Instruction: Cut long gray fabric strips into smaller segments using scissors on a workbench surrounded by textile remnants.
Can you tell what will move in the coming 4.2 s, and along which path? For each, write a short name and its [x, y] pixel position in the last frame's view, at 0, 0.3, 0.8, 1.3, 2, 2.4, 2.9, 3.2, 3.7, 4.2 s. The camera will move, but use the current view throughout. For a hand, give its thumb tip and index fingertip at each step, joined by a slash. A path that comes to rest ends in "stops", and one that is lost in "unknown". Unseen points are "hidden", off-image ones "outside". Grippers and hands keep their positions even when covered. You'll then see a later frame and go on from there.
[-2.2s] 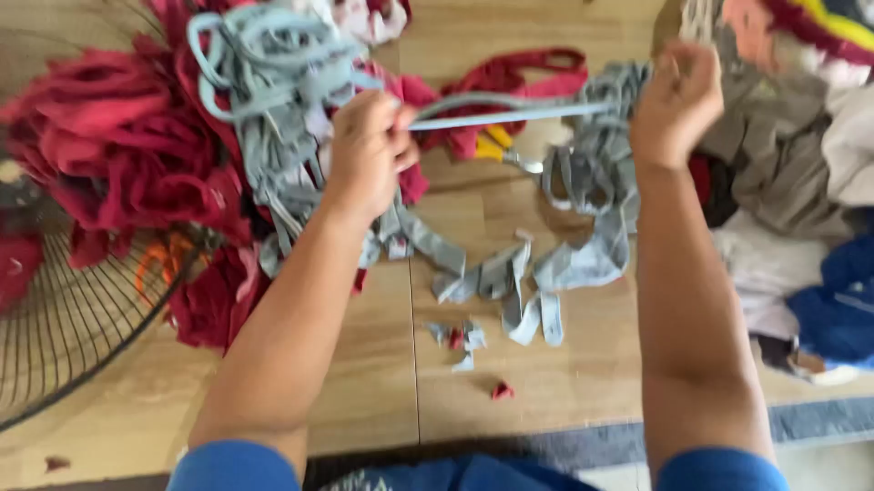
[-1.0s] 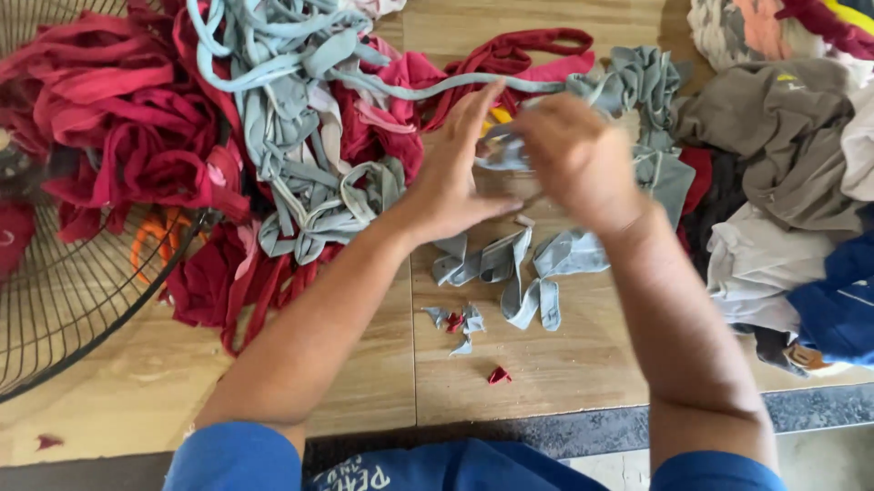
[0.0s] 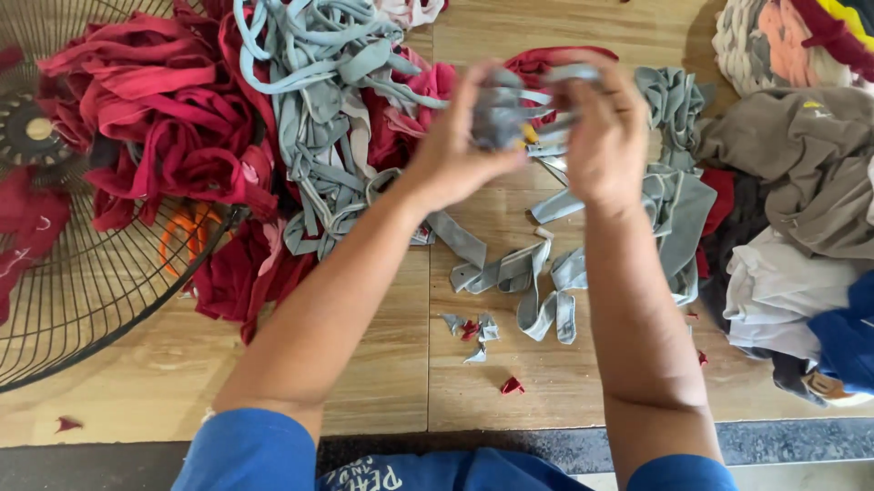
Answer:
long gray fabric strip: [508, 112] [453, 117] [353, 96] [413, 55] [489, 124] [521, 139] [507, 140] [510, 133] [507, 129] [479, 129]
left hand: [526, 164]/[508, 66] [435, 97]/[445, 94] [296, 38]/[292, 47] [356, 96]/outside [454, 136]/[467, 120] [488, 164]/[494, 131] [487, 144]/[475, 154] [478, 147]/[478, 160] [468, 134]/[455, 146] [426, 94]/[448, 142]
right hand: [575, 84]/[560, 62] [516, 89]/[502, 59] [505, 90]/[511, 82] [541, 68]/[541, 55] [680, 58]/[674, 74] [667, 61]/[658, 81] [708, 44]/[673, 84] [636, 52]/[592, 77] [696, 54]/[672, 98] [650, 69]/[625, 70]

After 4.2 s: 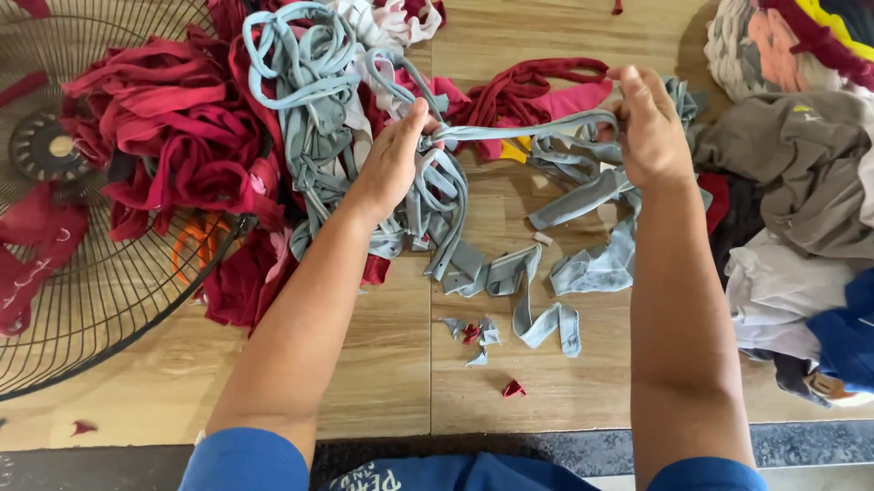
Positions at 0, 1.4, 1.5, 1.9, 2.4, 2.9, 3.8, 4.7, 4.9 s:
long gray fabric strip: [471, 136] [505, 61] [496, 57] [460, 60] [447, 60] stops
long gray fabric strip: [438, 237] [438, 237] [438, 237] [438, 237] [438, 237] [438, 237] [427, 208] [505, 189] [496, 182]
left hand: [416, 105]/[440, 150] [495, 63]/[496, 37] [484, 34]/[484, 13] [435, 40]/[439, 33] [346, 64]/[350, 55] [318, 69]/[317, 66] [422, 197]/[439, 165] [473, 178]/[460, 181] [482, 203]/[472, 220]
right hand: [634, 74]/[611, 75] [584, 65]/[553, 60] [565, 93]/[557, 74] [506, 133]/[511, 110] [518, 82]/[513, 72] [470, 132]/[479, 92] [464, 222]/[465, 210] [662, 110]/[627, 152] [583, 90]/[544, 160]

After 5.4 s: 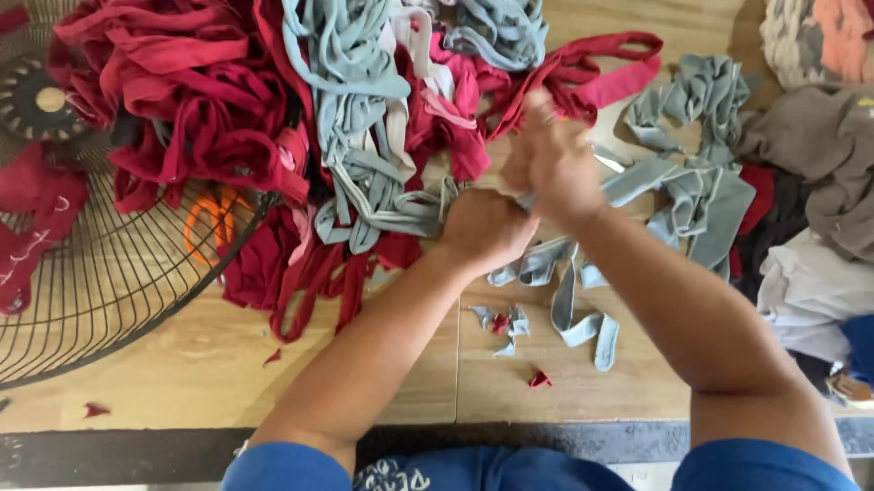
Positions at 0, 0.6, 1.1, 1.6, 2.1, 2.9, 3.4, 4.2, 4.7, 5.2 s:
long gray fabric strip: [526, 202] [588, 174] [524, 210] [613, 190] [620, 198] [563, 224] [508, 230] [618, 185] [602, 211] [611, 177]
left hand: [528, 216]/[516, 221] [544, 212]/[512, 235] [485, 154]/[490, 159] [546, 200]/[505, 209] [542, 198]/[504, 224] [528, 174]/[528, 209] [494, 138]/[500, 140] [531, 191]/[510, 209] [536, 117]/[535, 156] [516, 91]/[499, 137]
right hand: [547, 96]/[530, 169] [749, 17]/[704, 81] [623, 100]/[606, 110] [722, 110]/[688, 158] [814, 136]/[768, 177] [576, 134]/[559, 126] [498, 224]/[496, 224] [793, 120]/[768, 138] [675, 134]/[652, 178] [749, 133]/[729, 141]

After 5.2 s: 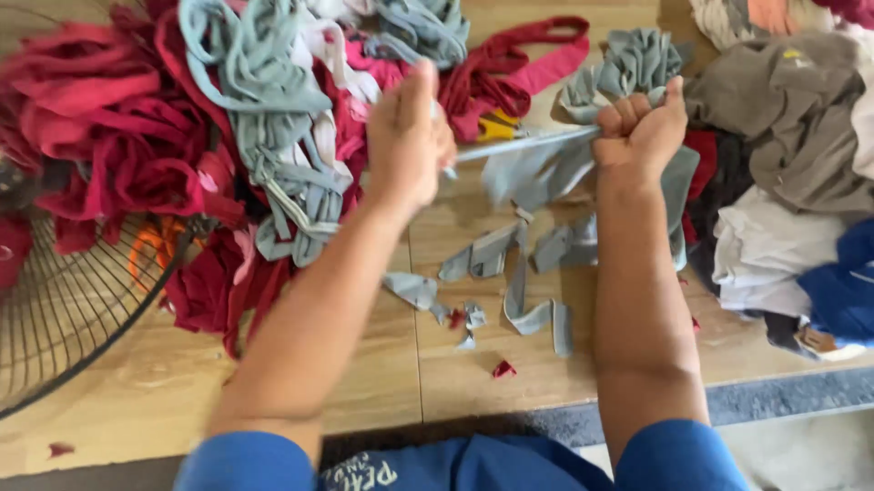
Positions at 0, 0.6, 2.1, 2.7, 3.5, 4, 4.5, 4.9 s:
long gray fabric strip: [519, 145] [511, 110] [496, 117] [479, 207] [505, 125] [517, 113] [524, 148] [519, 145]
left hand: [423, 75]/[419, 123] [451, 86]/[458, 118] [374, 51]/[380, 116] [478, 133]/[472, 128] [429, 80]/[447, 88] [406, 75]/[407, 112] [485, 172]/[456, 85] [520, 200]/[510, 93]
right hand: [683, 84]/[665, 95] [578, 90]/[566, 102] [684, 87]/[660, 112] [487, 121]/[475, 152] [648, 80]/[628, 115] [623, 69]/[590, 111] [548, 136]/[555, 124] [535, 122]/[537, 83]

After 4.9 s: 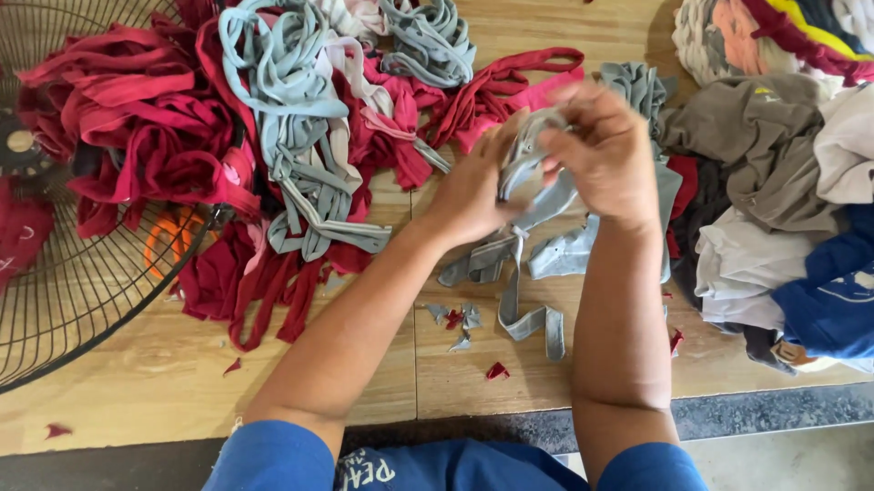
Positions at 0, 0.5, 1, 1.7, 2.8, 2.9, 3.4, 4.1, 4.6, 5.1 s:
long gray fabric strip: [526, 157] [416, 54] [389, 28] [389, 28] hidden hidden hidden hidden hidden hidden
wide gray fabric strip: [571, 243] [571, 243] [568, 183] [465, 195] [472, 217] [468, 217] [459, 212] [469, 217] stops
left hand: [524, 209]/[519, 108] outside [523, 199]/[512, 193] [452, 193]/[439, 163] [446, 202]/[450, 176] [460, 212]/[468, 197] [457, 210]/[460, 202] [468, 224]/[469, 212] [471, 220]/[473, 212] [466, 221]/[477, 211]
right hand: [544, 135]/[548, 99] [641, 129]/[641, 119] [596, 165]/[599, 156] [480, 207]/[489, 196] [481, 213]/[477, 207] [476, 215]/[479, 203] [474, 220]/[481, 191] [478, 216]/[486, 193] [492, 204]/[494, 193] [487, 205]/[490, 198]

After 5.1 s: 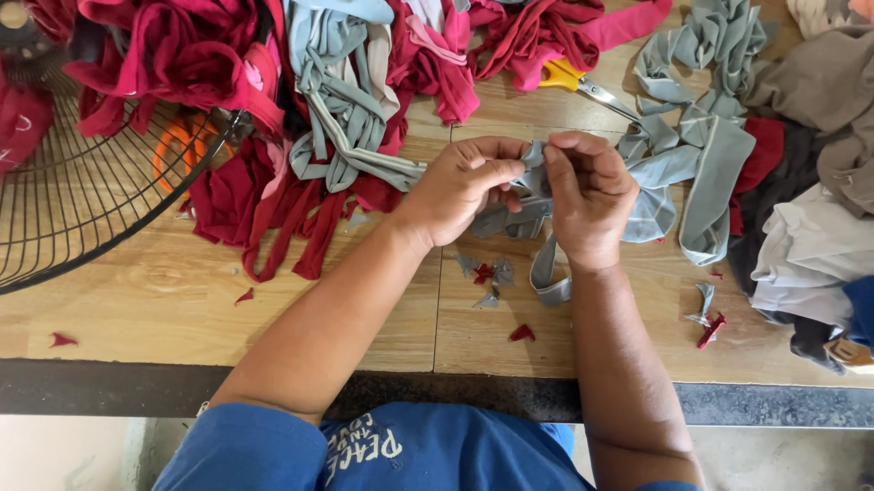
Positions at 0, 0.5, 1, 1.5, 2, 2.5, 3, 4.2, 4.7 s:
wide gray fabric strip: [534, 166] [532, 161] [501, 109] [510, 50] [455, 117] [563, 161] [502, 156] [496, 155] [502, 149]
yellow-handled scissors: [580, 85] [580, 85] [580, 85] [580, 85] [580, 85] [580, 85] [580, 85] [616, 108] [578, 99]
left hand: [525, 168]/[537, 157] [531, 158]/[531, 160] [271, 0]/[287, 9] [496, 115]/[495, 127] [437, 61]/[439, 62] [542, 168]/[542, 154] [488, 131]/[484, 125] [472, 128]/[461, 125] [489, 125]/[477, 100]
right hand: [549, 151]/[555, 142] [550, 153]/[529, 138] [633, 113]/[635, 153] [527, 7]/outside [572, 173]/[576, 134] [592, 135]/[588, 132] [521, 207]/[504, 205] [636, 98]/[614, 82] [572, 125]/[597, 91]

